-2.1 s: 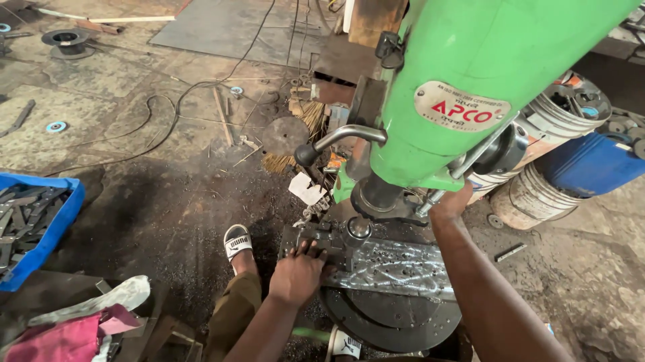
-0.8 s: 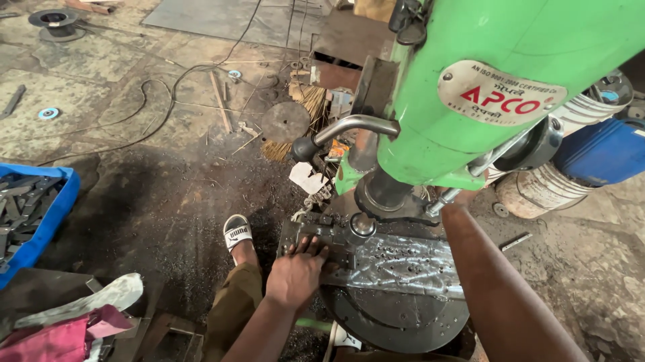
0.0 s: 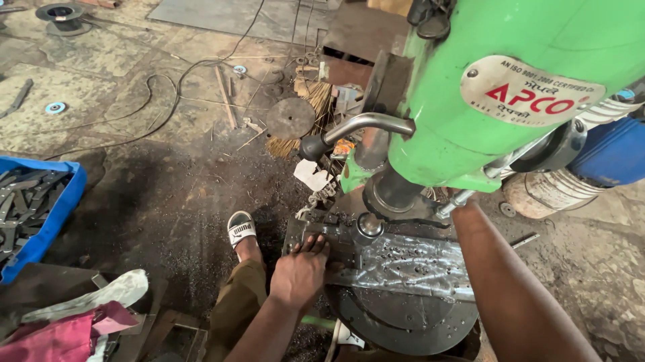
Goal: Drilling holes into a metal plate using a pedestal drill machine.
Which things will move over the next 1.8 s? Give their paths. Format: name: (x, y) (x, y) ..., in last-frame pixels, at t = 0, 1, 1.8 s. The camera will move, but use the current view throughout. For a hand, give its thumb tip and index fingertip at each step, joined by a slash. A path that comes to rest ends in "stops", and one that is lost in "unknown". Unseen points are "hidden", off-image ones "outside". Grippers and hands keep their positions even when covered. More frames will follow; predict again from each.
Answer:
left hand: (318, 259)/(323, 243) (323, 260)/(324, 244) (330, 267)/(321, 243)
right hand: (463, 164)/(468, 159) (444, 172)/(448, 170) outside

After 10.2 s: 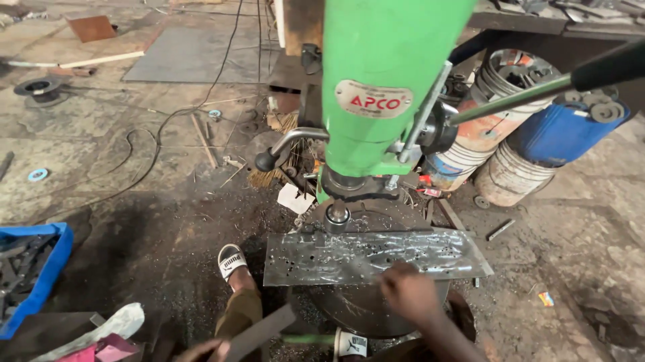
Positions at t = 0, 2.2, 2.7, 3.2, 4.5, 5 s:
dark flat metal strip with holes: (365, 270) hidden hidden (337, 312) (317, 271) (310, 271)

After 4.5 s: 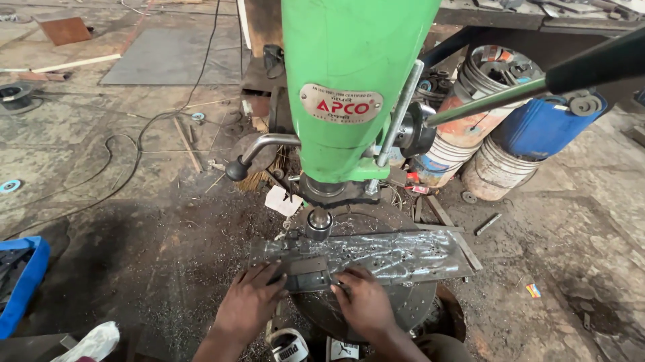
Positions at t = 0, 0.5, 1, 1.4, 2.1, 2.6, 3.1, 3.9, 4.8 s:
brownish flat metal strip: (304, 265) (299, 266) (298, 265) (297, 265) (306, 267) (309, 257) (312, 258) stops
dark flat metal strip with holes: (307, 282) (300, 281) (298, 281) (298, 280) (305, 281) (309, 269) (311, 271) stops
left hand: (283, 298)/(284, 280) (276, 293)/(266, 274) (275, 290)/(264, 276) (275, 289)/(267, 275) (282, 290)/(274, 273) (290, 281)/(281, 266) (292, 281)/(281, 263) (298, 279)/(289, 264) (298, 279)/(287, 265)
right hand: (335, 288)/(337, 277) (331, 285)/(336, 274) (330, 285)/(331, 271) (329, 285)/(332, 273) (333, 281)/(336, 268) (339, 275)/(341, 261) stops

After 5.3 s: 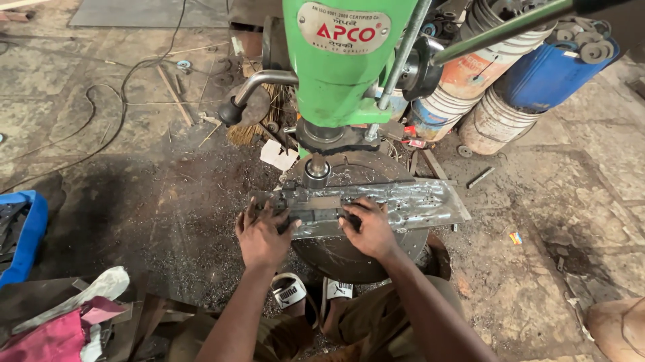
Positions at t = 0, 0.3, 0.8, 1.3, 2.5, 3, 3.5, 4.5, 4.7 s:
drill feed lever with black grip: (524, 22) (524, 22) (524, 22) (524, 22) (524, 22) (524, 22) (547, 58) (413, 117) (414, 112)
left hand: (296, 226)/(287, 211) (297, 224)/(287, 212) (300, 222)/(290, 209) (300, 222)/(290, 210) (292, 222)/(302, 213) (289, 221)/(298, 222) (292, 224)/(301, 216) (292, 219)/(296, 220) (294, 221)/(302, 217)

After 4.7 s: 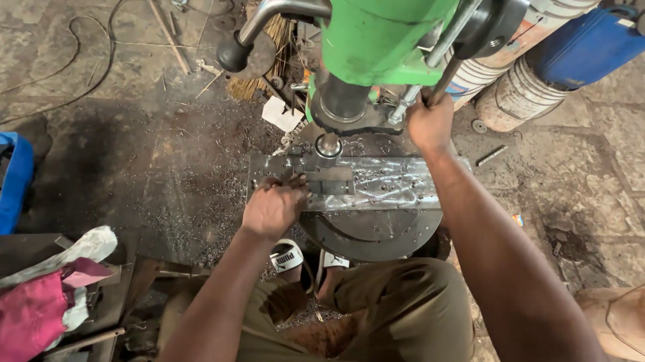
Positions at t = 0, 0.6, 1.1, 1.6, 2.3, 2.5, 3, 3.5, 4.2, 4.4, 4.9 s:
drill feed lever with black grip: (442, 82) (445, 79) (446, 74) (446, 75) hidden hidden hidden hidden (440, 100) (453, 130) hidden
right hand: (413, 89)/(411, 102) (415, 81)/(410, 81) (413, 77)/(409, 79) (427, 69)/(419, 64) (419, 68)/(424, 57) (425, 64)/(424, 56) (425, 60)/(427, 57) (438, 55)/(430, 43) (412, 116)/(413, 114) (428, 168)/(465, 136) outside

